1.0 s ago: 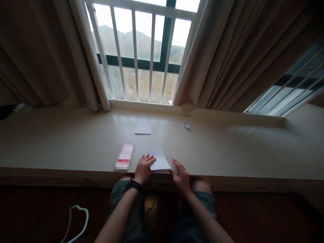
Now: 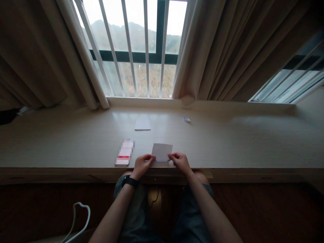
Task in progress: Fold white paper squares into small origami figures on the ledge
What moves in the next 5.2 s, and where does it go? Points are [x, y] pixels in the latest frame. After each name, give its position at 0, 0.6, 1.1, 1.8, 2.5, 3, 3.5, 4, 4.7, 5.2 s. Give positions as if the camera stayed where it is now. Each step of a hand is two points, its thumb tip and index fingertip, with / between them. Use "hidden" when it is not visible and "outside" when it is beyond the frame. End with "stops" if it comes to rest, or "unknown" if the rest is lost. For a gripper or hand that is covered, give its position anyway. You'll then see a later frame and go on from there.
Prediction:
white paper square: [162, 153] [165, 152] [166, 157] [164, 153] [165, 160] [167, 159] [167, 160] [167, 160] [166, 160] [164, 159]
left hand: [156, 157]/[155, 160] [162, 152]/[160, 151] [160, 154]/[161, 152] [158, 149]/[158, 150] [162, 156]/[160, 150] [162, 155]/[161, 150] [162, 156]/[161, 151] [162, 154]/[161, 151] stops
right hand: [169, 155]/[169, 158] [172, 152]/[172, 153] [173, 156]/[169, 152] [175, 158]/[168, 151] [164, 154]/[163, 152] [166, 155]/[168, 153] [166, 156]/[168, 154] [166, 155]/[167, 154] [168, 150]/[167, 154] [168, 151]/[167, 146]

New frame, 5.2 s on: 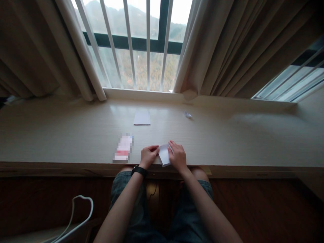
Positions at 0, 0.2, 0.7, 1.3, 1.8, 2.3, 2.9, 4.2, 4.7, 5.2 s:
left hand: [161, 149]/[159, 147] [161, 149]/[159, 146] [160, 149]/[159, 146] [158, 149]/[158, 146] [165, 149]/[168, 145] [164, 151]/[169, 147] [167, 152]/[171, 147] [162, 151]/[164, 147] [160, 151]/[161, 147] [165, 154]/[168, 151]
right hand: [169, 148]/[168, 142] [164, 155]/[163, 147] [164, 157]/[164, 147] unknown

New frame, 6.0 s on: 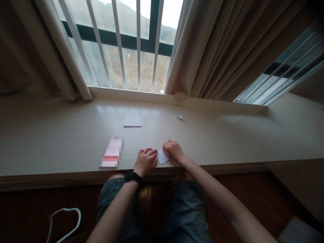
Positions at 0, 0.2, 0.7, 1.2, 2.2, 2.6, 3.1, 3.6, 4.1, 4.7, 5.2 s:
right hand: [165, 148]/[166, 149] [169, 146]/[169, 148] [163, 148]/[164, 149] [159, 154]/[157, 155] [171, 159]/[172, 162] [164, 157]/[164, 160] [175, 156]/[175, 159] [168, 170]/[161, 166] [166, 156]/[164, 156] [165, 151]/[164, 153] [165, 153]/[164, 153]

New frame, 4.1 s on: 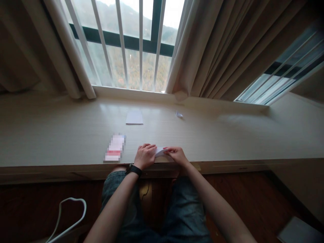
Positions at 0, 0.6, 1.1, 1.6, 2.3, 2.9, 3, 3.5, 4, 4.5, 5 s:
left hand: [155, 154]/[158, 147] [156, 150]/[157, 150] [156, 147]/[156, 149] [156, 151]/[156, 148] [156, 147]/[154, 145] [157, 151]/[156, 150] stops
right hand: [166, 151]/[164, 152] [165, 146]/[164, 148] [165, 147]/[164, 148] [164, 151]/[161, 147] [167, 150]/[163, 147] [162, 150]/[160, 146] [161, 149]/[159, 147] [162, 151]/[161, 149] [162, 151]/[161, 150] [162, 149]/[162, 152] [161, 150]/[162, 152]

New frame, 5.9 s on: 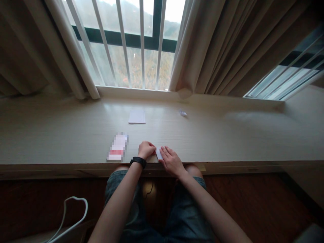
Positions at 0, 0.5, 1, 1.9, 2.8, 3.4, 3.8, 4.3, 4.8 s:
left hand: [155, 149]/[156, 149] [157, 147]/[158, 146] [159, 156]/[162, 152] stops
right hand: [160, 160]/[159, 149] [158, 164]/[160, 149] [166, 157]/[164, 156] [164, 145]/[163, 147] [163, 153]/[164, 156] [164, 150]/[165, 152] [164, 145]/[164, 146] [163, 148]/[163, 150] [162, 148]/[163, 150]

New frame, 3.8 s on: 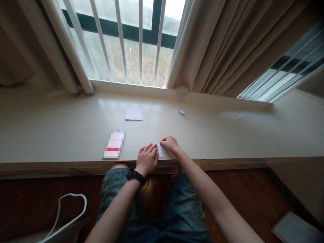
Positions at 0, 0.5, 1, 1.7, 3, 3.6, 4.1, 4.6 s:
left hand: [158, 154]/[160, 149] [158, 154]/[160, 149] [158, 154]/[160, 149] [158, 154]/[160, 149] [158, 156]/[158, 144] [158, 156]/[157, 145] [155, 149]/[158, 145] [159, 148]/[161, 141]
right hand: [161, 143]/[161, 144] [161, 146]/[161, 147] [160, 146]/[160, 148] [161, 155]/[161, 157] [160, 152]/[157, 145] [161, 151]/[157, 147] [166, 148]/[167, 147] [169, 145]/[168, 147]

